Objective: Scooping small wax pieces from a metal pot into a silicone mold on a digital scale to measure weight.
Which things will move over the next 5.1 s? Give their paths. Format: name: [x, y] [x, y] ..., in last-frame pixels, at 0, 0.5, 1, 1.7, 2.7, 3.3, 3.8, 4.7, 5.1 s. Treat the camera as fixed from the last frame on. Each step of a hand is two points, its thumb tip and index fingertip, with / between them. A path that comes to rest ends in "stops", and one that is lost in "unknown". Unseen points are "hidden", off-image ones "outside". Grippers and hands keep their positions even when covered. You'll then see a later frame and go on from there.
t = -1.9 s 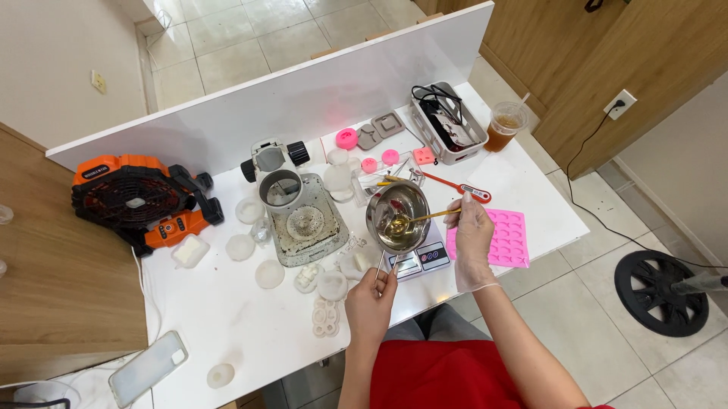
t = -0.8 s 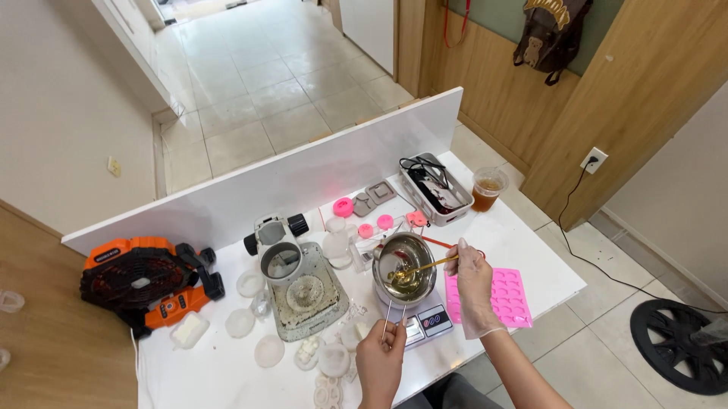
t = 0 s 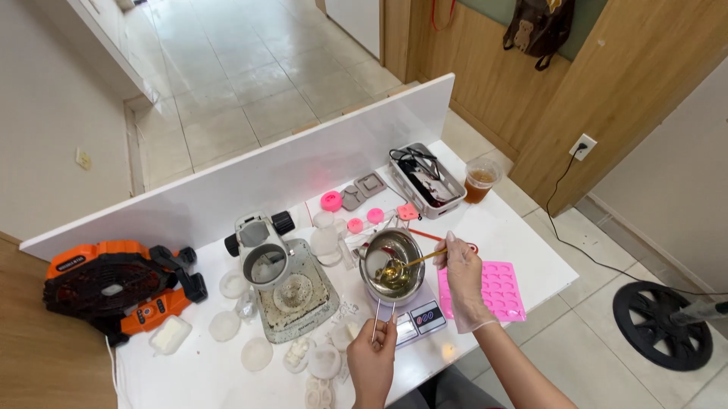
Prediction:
small steel melting pot with wire handle: [392, 265] [373, 284] [354, 298] [348, 301] stops
long gold spoon: [416, 261] [401, 275] [401, 276] [414, 278] [410, 278] [407, 278] [407, 278] [394, 276] [392, 280]
left hand: [394, 325]/[393, 340] [379, 344]/[380, 355] [363, 352]/[364, 364] [355, 352]/[360, 363] stops
right hand: [452, 235]/[437, 251] [435, 245]/[420, 263] [429, 252]/[419, 267] [442, 253]/[432, 267] [436, 253]/[426, 269] [431, 253]/[423, 269] [429, 253]/[422, 268] [407, 258]/[405, 273] [400, 265]/[401, 278]

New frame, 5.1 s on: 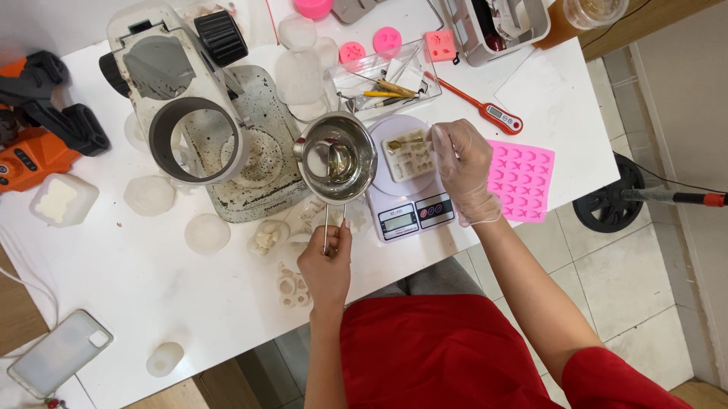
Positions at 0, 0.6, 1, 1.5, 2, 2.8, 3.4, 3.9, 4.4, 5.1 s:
small steel melting pot with wire handle: [338, 158] [345, 151] [384, 180] [393, 192] [403, 198] [404, 200] [391, 194] [378, 174] [351, 160] [345, 160]
long gold spoon: [414, 141] [445, 126] [441, 173] [447, 194] [445, 204] [444, 203] [442, 195] [429, 174] [416, 153] [439, 142]
left hand: [343, 225]/[346, 239] [348, 222]/[351, 236] [382, 250]/[377, 267] [389, 267]/[381, 287] [396, 273]/[385, 291] [398, 275]/[388, 294] [391, 266]/[387, 283] [381, 242]/[379, 259] [357, 226]/[361, 240] [354, 223]/[357, 236]
right hand: [434, 122]/[427, 140] [505, 99]/[480, 117] [511, 155]/[476, 170] [499, 180]/[471, 189] [497, 183]/[470, 195] [501, 177]/[474, 194] [501, 172]/[473, 189] [488, 147]/[457, 167] [469, 123]/[443, 141] [497, 117]/[470, 132]

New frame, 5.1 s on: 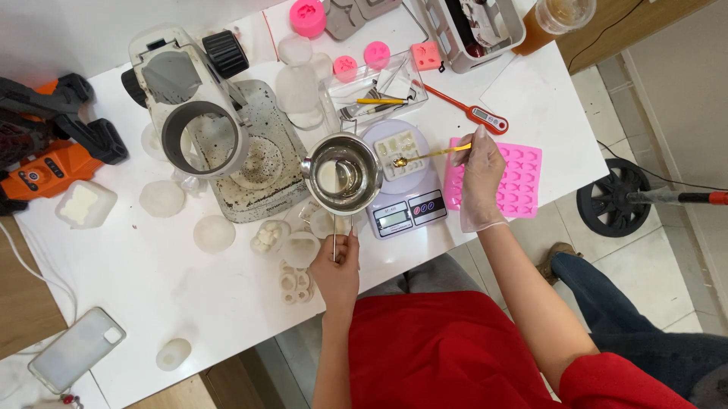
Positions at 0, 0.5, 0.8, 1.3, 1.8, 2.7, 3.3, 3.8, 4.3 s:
long gold spoon: [432, 155] [427, 160] [426, 159] [424, 157] [414, 162] [406, 183] [411, 188] [412, 195] [416, 194]
right hand: [486, 129]/[462, 144] [475, 133]/[453, 150] [473, 133]/[453, 148] [468, 130]/[447, 148] [433, 146]/[426, 160] [415, 186]/[412, 190] [418, 196]/[415, 193] [422, 216]/[417, 198] [430, 220]/[427, 203]

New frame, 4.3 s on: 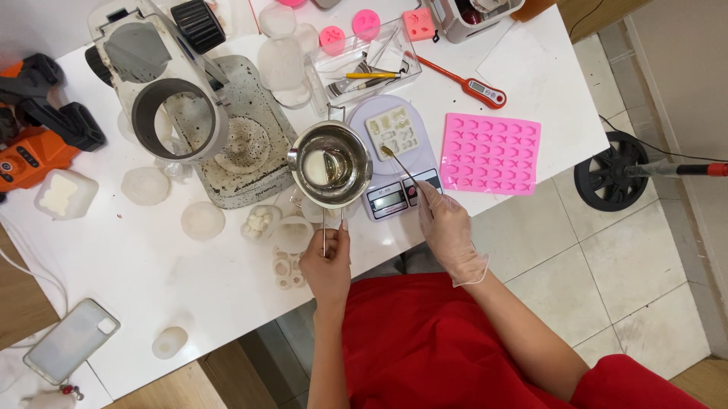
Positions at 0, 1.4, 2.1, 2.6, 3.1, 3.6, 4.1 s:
small steel melting pot with wire handle: [331, 165] [329, 164] [331, 164] [331, 163] [330, 163] [342, 162] [343, 181]
long gold spoon: [407, 174] [413, 154] [409, 156] [408, 164] [412, 154] [378, 172] [382, 187]
left hand: [340, 226]/[346, 242] [340, 226]/[345, 242] [341, 227]/[345, 243] [340, 227]/[346, 242] [340, 225]/[346, 242] [348, 227]/[352, 242] [350, 245]/[356, 262]
right hand: [422, 200]/[418, 183] [434, 180]/[427, 171] [429, 181]/[421, 163] [429, 190]/[420, 175] [434, 182]/[427, 168] [409, 193]/[403, 183] [403, 196]/[402, 186]

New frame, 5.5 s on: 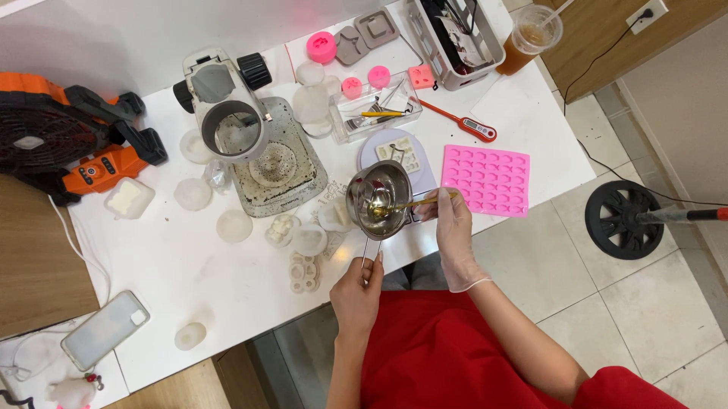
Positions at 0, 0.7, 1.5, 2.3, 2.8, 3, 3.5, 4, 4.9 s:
small steel melting pot with wire handle: [379, 200] [366, 193] [361, 184] [358, 184] stops
long gold spoon: [414, 203] [405, 199] [406, 188] [425, 176] [431, 173] [430, 174] [427, 172] stops
left hand: [374, 257]/[375, 275] [373, 251]/[370, 265] [366, 241]/[370, 254] [365, 237]/[370, 252] [361, 239]/[364, 254] stops
right hand: [445, 189]/[428, 198] [437, 184]/[425, 193] [437, 174]/[422, 181] [455, 162]/[440, 169] [463, 160]/[450, 167] [461, 160]/[447, 167] [456, 157]/[443, 166] [454, 155]/[440, 164] [450, 155]/[437, 163]

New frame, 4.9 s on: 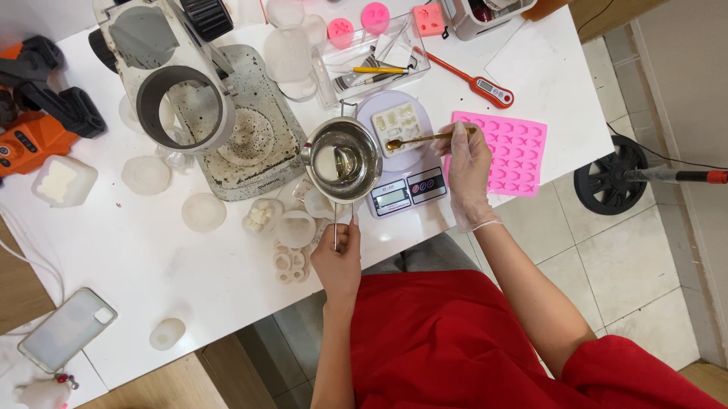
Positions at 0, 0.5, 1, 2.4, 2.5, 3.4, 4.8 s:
long gold spoon: [428, 139] [421, 140] [414, 144] [410, 142] stops
right hand: [460, 124]/[443, 132] [441, 129]/[427, 136] [436, 135]/[424, 141] [426, 133]/[415, 141] [426, 132]/[415, 140] [425, 136]/[415, 144] [420, 132]/[412, 140]

